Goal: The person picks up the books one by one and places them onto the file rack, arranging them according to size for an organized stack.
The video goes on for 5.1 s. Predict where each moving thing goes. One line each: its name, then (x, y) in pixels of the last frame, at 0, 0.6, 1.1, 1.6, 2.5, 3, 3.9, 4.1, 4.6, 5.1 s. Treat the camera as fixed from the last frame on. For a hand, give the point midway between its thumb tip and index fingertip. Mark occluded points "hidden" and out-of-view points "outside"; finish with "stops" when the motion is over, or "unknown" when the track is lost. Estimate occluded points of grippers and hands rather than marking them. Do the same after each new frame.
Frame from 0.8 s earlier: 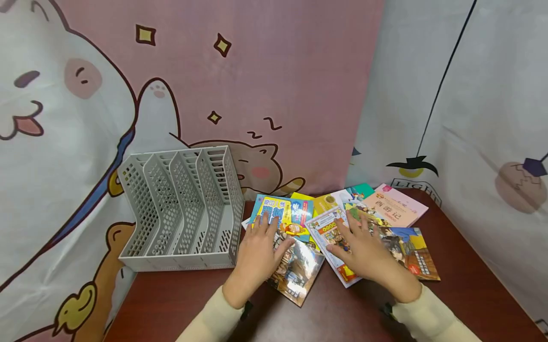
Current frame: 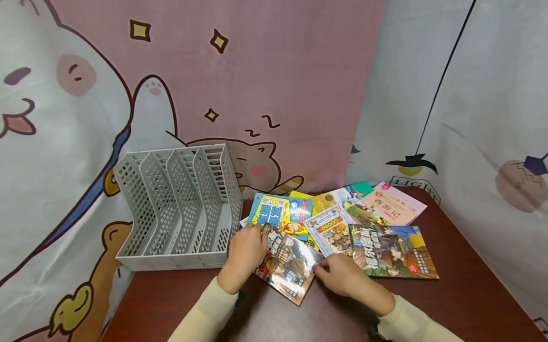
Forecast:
dark Sherlock Holmes book with detective in brown coat: (285, 264) (286, 263) (288, 261) (294, 243) (305, 242) (304, 242) (302, 216) (300, 218) (297, 224) (283, 220)
left hand: (266, 234) (262, 244) (265, 243) (267, 227) (283, 216) (295, 208) (293, 200) (296, 199) (298, 205) (278, 209)
right hand: (324, 274) (320, 274) (320, 263) (331, 237) (331, 226) (320, 231) (325, 224) (321, 224) (317, 230) (311, 239)

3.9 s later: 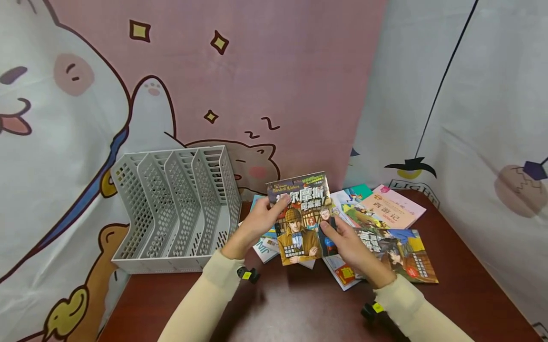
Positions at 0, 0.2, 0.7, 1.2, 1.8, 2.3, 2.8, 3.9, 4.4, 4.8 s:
dark Sherlock Holmes book with detective in brown coat: (301, 219) (299, 221) (297, 227) (282, 223) (253, 219) (231, 209) (223, 205) (188, 195) (178, 193) (195, 192)
left hand: (292, 202) (296, 201) (298, 208) (278, 212) (248, 211) (227, 205) (215, 203) (178, 192) (169, 186) (188, 188)
right hand: (325, 227) (321, 227) (317, 233) (311, 242) (288, 244) (249, 257) (232, 243) stops

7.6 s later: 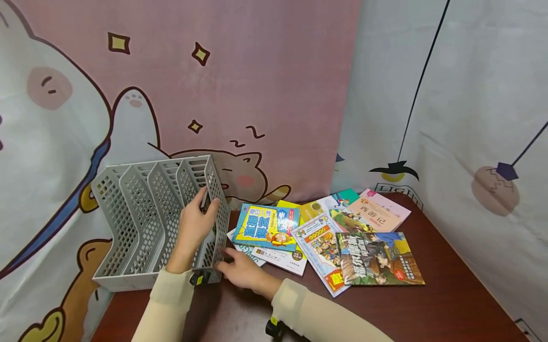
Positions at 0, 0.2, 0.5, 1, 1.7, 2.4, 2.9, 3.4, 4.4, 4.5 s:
green, blue and yellow Sherlock Holmes book: (379, 258) (379, 258) (379, 258) (379, 258) (379, 258) (379, 258) (377, 259) (377, 258) (326, 225) (314, 224)
left hand: (212, 192) (212, 192) (214, 191) (218, 194) (246, 201) (321, 227) (340, 258) (341, 264) (298, 223) (288, 218)
right hand: (218, 259) (221, 261) (223, 267) (251, 261) (331, 242) (385, 230) (409, 244) (407, 244) (356, 209) (343, 208)

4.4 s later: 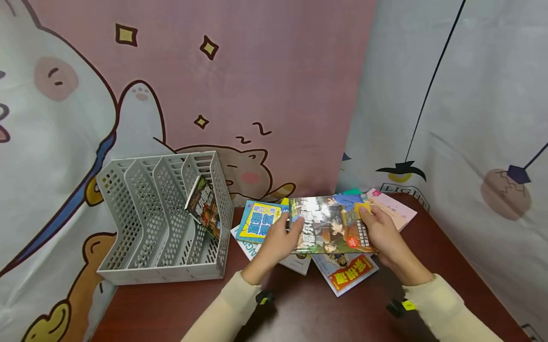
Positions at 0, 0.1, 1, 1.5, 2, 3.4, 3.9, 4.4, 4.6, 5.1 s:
green, blue and yellow Sherlock Holmes book: (332, 224) (320, 223) (299, 240) (299, 241) (304, 226) (275, 223) (257, 220) (235, 215) (224, 214) (210, 215)
left hand: (304, 221) (293, 216) (276, 210) (283, 209) (276, 197) (275, 201) (255, 199) (232, 197) (221, 196) (205, 196)
right hand: (363, 209) (349, 208) (324, 224) (318, 230) (325, 220) (296, 239) (284, 257) (250, 271) (238, 266) (221, 258)

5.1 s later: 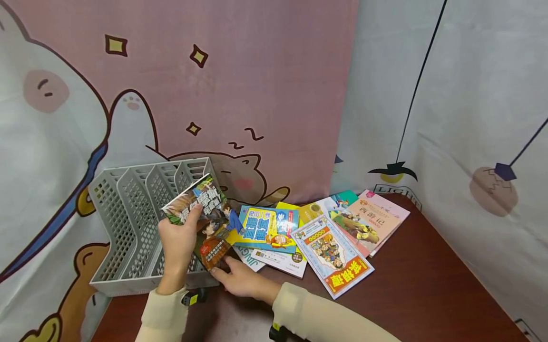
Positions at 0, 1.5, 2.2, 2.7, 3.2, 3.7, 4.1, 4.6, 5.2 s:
green, blue and yellow Sherlock Holmes book: (204, 221) (180, 199) (193, 202) (200, 201) (201, 204) (204, 206) (206, 207) (206, 207) (199, 208)
left hand: (199, 202) (170, 187) (192, 195) (199, 204) (206, 207) (212, 206) (213, 206) (208, 197) (228, 199)

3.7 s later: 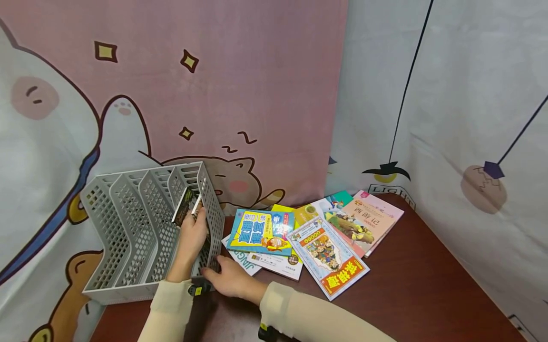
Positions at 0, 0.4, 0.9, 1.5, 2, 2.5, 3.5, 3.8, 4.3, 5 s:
white book with orange and yellow title banner: (327, 256) (327, 256) (327, 256) (327, 256) (327, 256) (327, 256) (327, 256) (327, 256) (329, 254) (312, 229)
left hand: (207, 210) (207, 210) (203, 201) (222, 203) (246, 213) (264, 220) (310, 274) (311, 276) (312, 275) (298, 235)
right hand: (211, 263) (210, 263) (210, 263) (209, 264) (220, 261) (261, 248) (343, 234) (346, 237) (339, 231) (328, 213)

